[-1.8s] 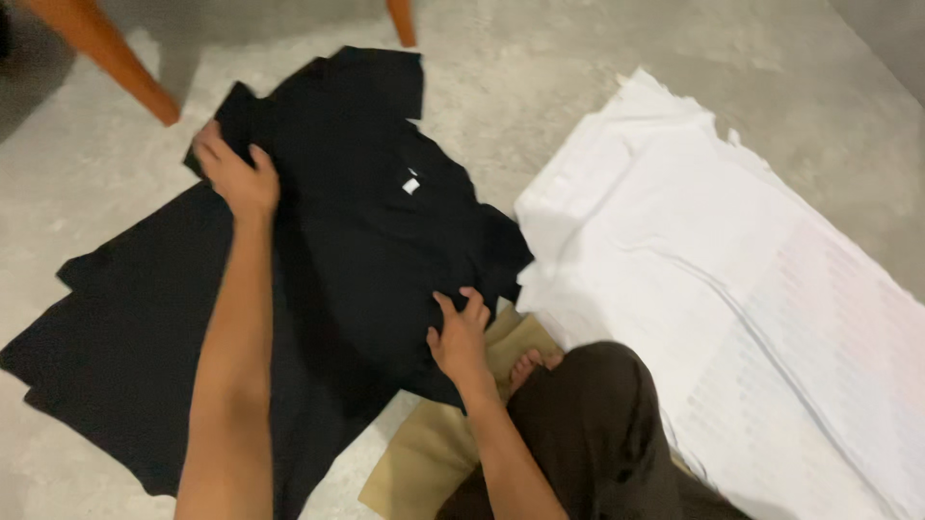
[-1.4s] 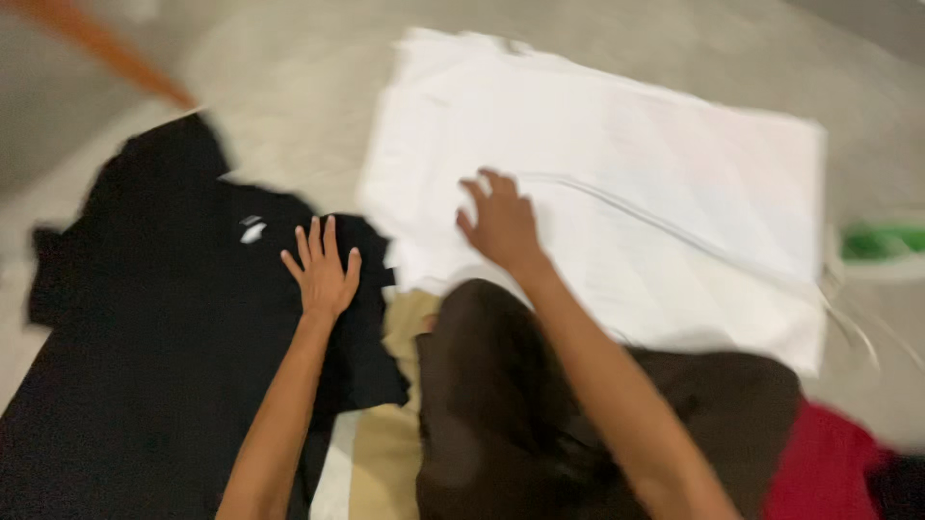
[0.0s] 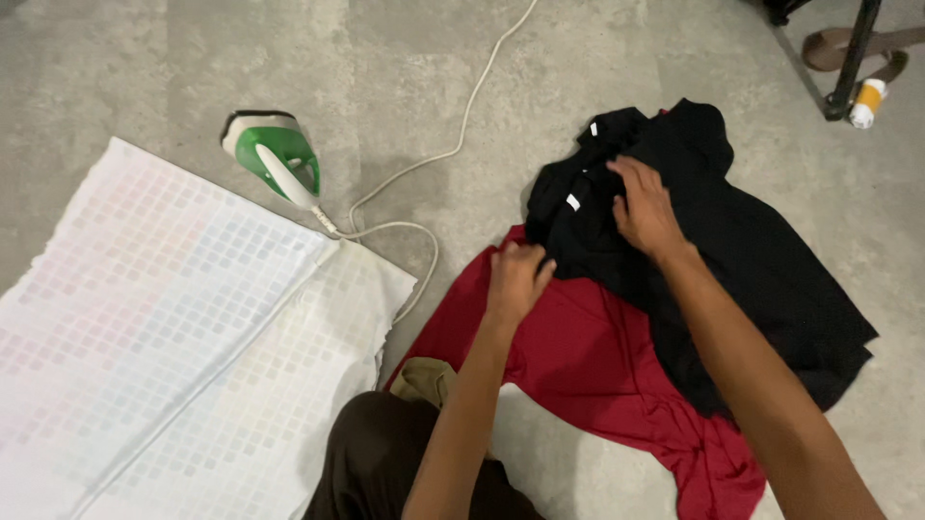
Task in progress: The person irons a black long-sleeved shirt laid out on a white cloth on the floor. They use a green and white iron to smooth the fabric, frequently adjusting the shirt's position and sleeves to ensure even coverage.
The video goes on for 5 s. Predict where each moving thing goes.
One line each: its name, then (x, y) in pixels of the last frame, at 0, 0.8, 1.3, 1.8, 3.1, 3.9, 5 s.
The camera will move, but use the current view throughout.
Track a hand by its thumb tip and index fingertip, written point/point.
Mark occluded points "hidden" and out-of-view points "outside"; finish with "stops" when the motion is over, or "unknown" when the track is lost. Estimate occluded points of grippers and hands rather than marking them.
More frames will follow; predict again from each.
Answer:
black T-shirt: (600, 260) (853, 367) (761, 304) (465, 134) (374, 172) (365, 206) (388, 176)
left hand: (554, 266)/(544, 264) (799, 273)/(813, 270) (724, 144)/(749, 138) outside (286, 233)/(231, 204) (269, 359)/(277, 350) (273, 248)/(242, 226)
right hand: (618, 199)/(608, 165) (784, 384)/(808, 409) (671, 307)/(672, 312) (348, 226)/(349, 216) (605, 188)/(606, 151) (502, 202)/(495, 210) (558, 211)/(559, 175)

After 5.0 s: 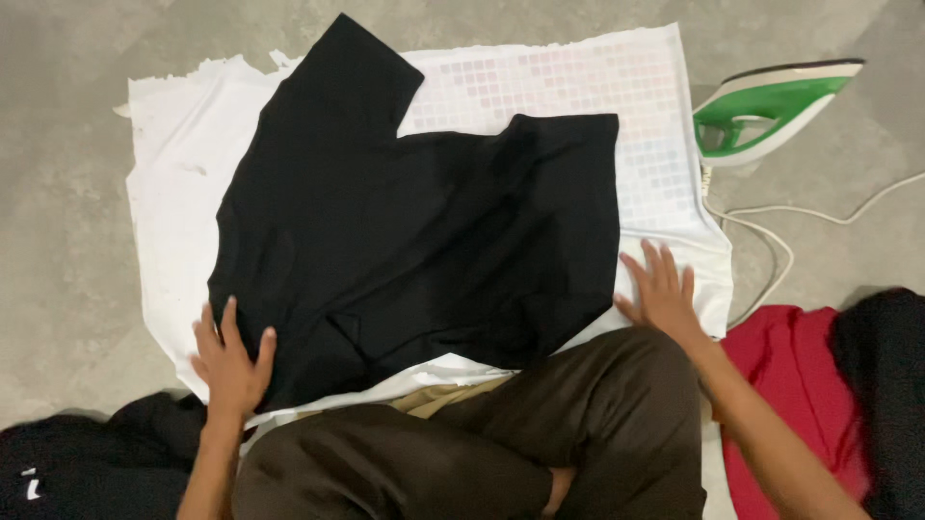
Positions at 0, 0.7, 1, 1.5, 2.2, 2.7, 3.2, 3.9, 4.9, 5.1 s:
black T-shirt: (419, 246) (424, 251) (421, 245) (421, 232) (417, 232) (440, 266) stops
green and white iron: (763, 111) (763, 111) (763, 111) (763, 111) (763, 111) (763, 111) (763, 111) (763, 111) (396, 146) (369, 186)
left hand: (271, 334)/(231, 303) (326, 230)/(267, 167) (295, 175)/(261, 149) (237, 99)/(233, 100) (237, 333)/(232, 336) (228, 447)/(232, 450) (397, 168)/(362, 119) (316, 217)/(282, 185) (291, 282)/(277, 238) (284, 283)/(271, 240)
right hand: (618, 298)/(623, 255) (596, 168)/(608, 129) (602, 135)/(621, 102) (614, 88)/(622, 74) (624, 234)/(634, 203) (644, 302)/(657, 258) (570, 195)/(593, 153) (637, 188)/(647, 161) (365, 142)/(385, 113) (324, 191)/(355, 168)

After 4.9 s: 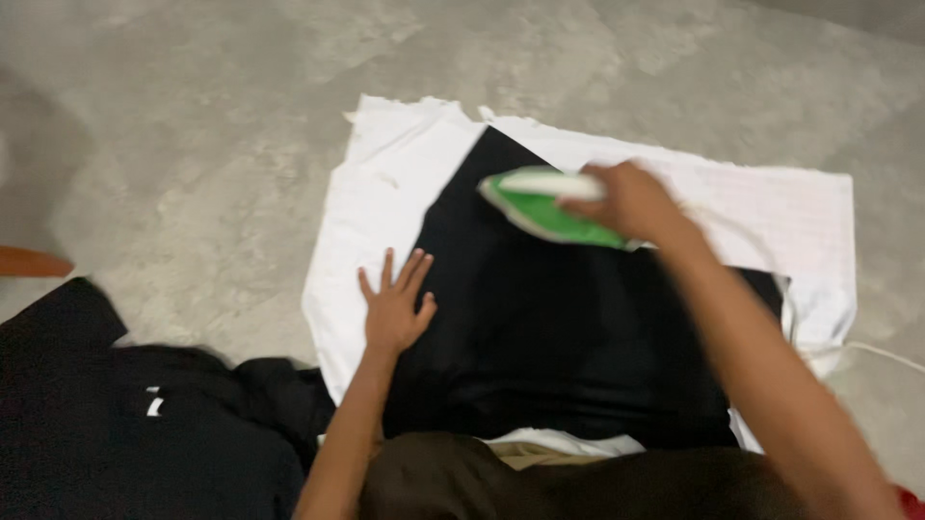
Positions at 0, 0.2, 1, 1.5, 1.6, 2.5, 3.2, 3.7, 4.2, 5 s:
green and white iron: (561, 207) (504, 230) (505, 199) (509, 191) (510, 190) (519, 152) (493, 236) (462, 253) (476, 258) (565, 277)
left hand: (429, 298)/(431, 256) (425, 297)/(425, 256) (430, 304)/(427, 263) (428, 300)/(423, 262) (427, 299)/(422, 261) (425, 296)/(419, 257) (423, 298)/(400, 253) (406, 291)/(405, 277) (408, 297)/(401, 272) (413, 322)/(390, 271)
right hand: (562, 204)/(579, 182) (491, 229)/(518, 215) (477, 185)/(524, 186) (488, 175)/(527, 176) (488, 180)/(530, 184) (506, 128)/(546, 147) (483, 235)/(522, 222) (442, 247)/(487, 249) (453, 249)/(498, 248) (549, 286)/(582, 273)

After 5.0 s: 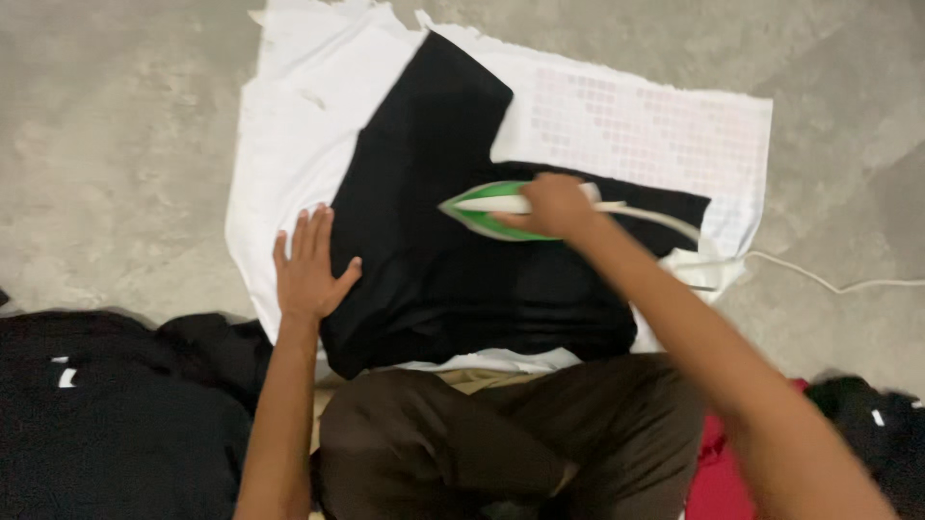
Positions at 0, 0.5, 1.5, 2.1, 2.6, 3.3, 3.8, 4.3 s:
green and white iron: (513, 209) (545, 221) (443, 226) (656, 214) (514, 215) (550, 225) (749, 234) (796, 240)
left hand: (360, 263)/(329, 211) (362, 262)/(331, 212) (358, 258)/(330, 208) (360, 260)/(333, 211) (362, 263)/(335, 210) (364, 257)/(333, 211) (432, 240)/(429, 192) (706, 321)/(700, 329)
right hand: (498, 220)/(529, 205) (526, 234)/(559, 228) (412, 240)/(454, 230) (644, 210)/(671, 215) (482, 225)/(515, 226) (514, 238)/(551, 234) (745, 227)/(757, 238) (802, 228)/(814, 243)

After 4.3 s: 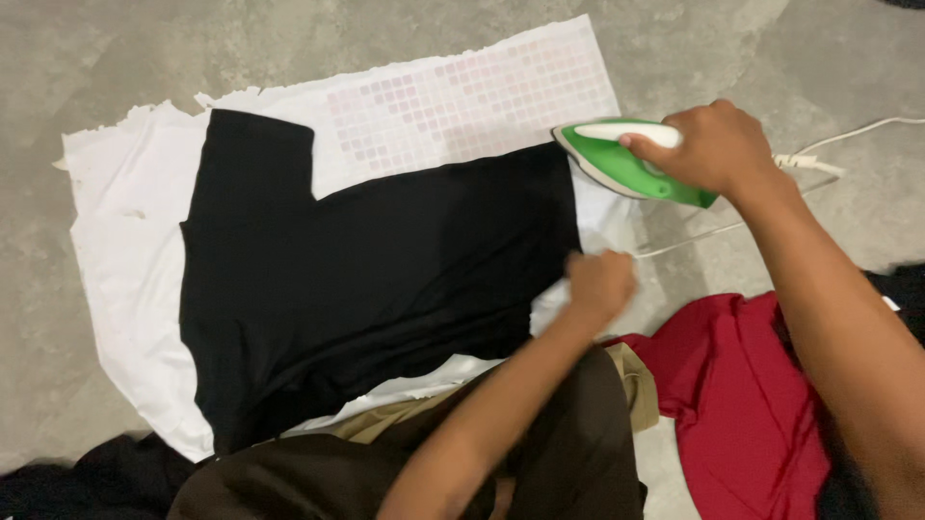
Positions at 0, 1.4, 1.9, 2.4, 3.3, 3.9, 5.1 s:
green and white iron: (636, 159) (359, 275) (551, 238) (379, 270) (502, 218) (489, 223) (500, 259)
left hand: (620, 274)/(620, 284) (232, 329)/(220, 296) (232, 329)/(215, 296) (228, 334)/(209, 297) (225, 334)/(205, 298) (225, 337)/(206, 300) (234, 339)/(216, 299)
right hand: (626, 145)/(664, 152) (308, 298)/(354, 272) (530, 244)/(577, 236) (332, 289)/(384, 275) (470, 226)/(528, 217) (456, 234)/(506, 219) (477, 272)/(518, 253)

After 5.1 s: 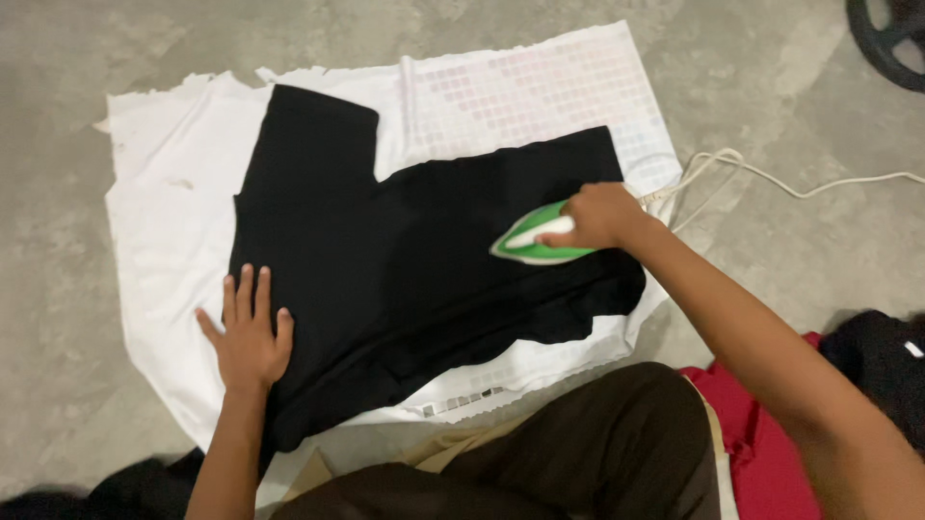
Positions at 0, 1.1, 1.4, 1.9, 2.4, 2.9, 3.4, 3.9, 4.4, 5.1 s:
green and white iron: (561, 233) (528, 218) (446, 259) (360, 265) (327, 260) (447, 217) (396, 235) (317, 247) (400, 256) (410, 244)
left hand: (284, 313)/(267, 272) (595, 336)/(609, 319) (483, 338)/(488, 329) (299, 323)/(244, 291) (311, 326)/(239, 291) (311, 326)/(238, 292) (308, 325)/(238, 291) (312, 320)/(228, 289) (310, 321)/(242, 282) (300, 324)/(249, 292)
right hand: (540, 244)/(575, 229) (519, 229)/(536, 210) (411, 286)/(439, 256) (317, 281)/(360, 256) (281, 286)/(316, 253) (420, 222)/(455, 203) (360, 248)/(391, 225) (277, 272)/(304, 238) (384, 289)/(413, 252) (373, 267)/(398, 241)

